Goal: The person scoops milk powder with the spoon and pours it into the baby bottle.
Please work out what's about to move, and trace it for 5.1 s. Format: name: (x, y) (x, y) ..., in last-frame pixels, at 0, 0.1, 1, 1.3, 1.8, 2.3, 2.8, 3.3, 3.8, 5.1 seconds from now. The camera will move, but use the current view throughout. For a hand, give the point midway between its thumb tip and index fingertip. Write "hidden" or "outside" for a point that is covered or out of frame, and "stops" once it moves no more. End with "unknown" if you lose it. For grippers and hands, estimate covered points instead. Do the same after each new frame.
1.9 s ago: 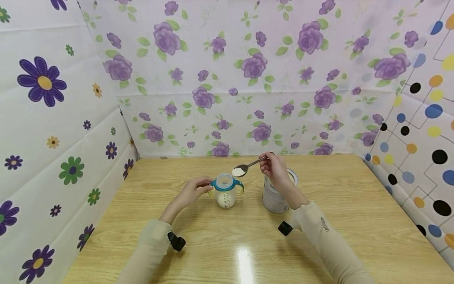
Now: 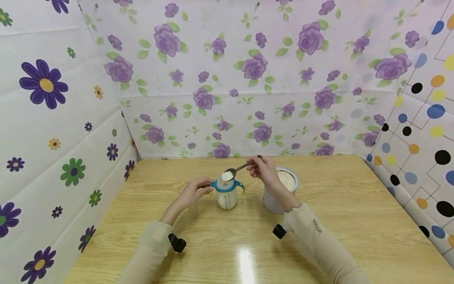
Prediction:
dark brown spoon: (240, 167) (240, 167) (235, 175) (235, 180) (235, 182) (236, 182) (238, 177) (241, 171) (246, 170) (255, 168)
right hand: (246, 158) (245, 158) (232, 172) (229, 180) (231, 189) (234, 187) (238, 176) (245, 165) (252, 161) (262, 158)

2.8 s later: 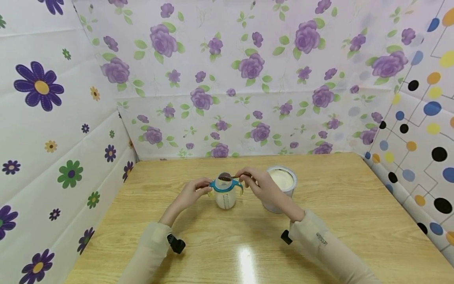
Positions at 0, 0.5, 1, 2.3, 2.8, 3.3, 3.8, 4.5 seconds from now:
dark brown spoon: (236, 177) (239, 170) (244, 169) (253, 168) (256, 168) (258, 168) (262, 167) (265, 166)
right hand: (235, 176) (243, 165) (249, 161) (260, 157) (262, 158) (265, 157) (269, 157) (273, 157)

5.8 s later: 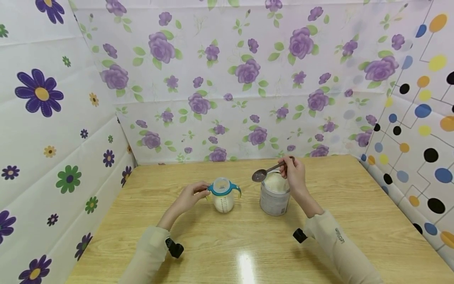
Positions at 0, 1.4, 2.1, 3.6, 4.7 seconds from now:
dark brown spoon: (271, 169) (279, 168) (281, 168) (284, 171) (284, 175)
right hand: (278, 159) (287, 158) (289, 158) (291, 161) (289, 164)

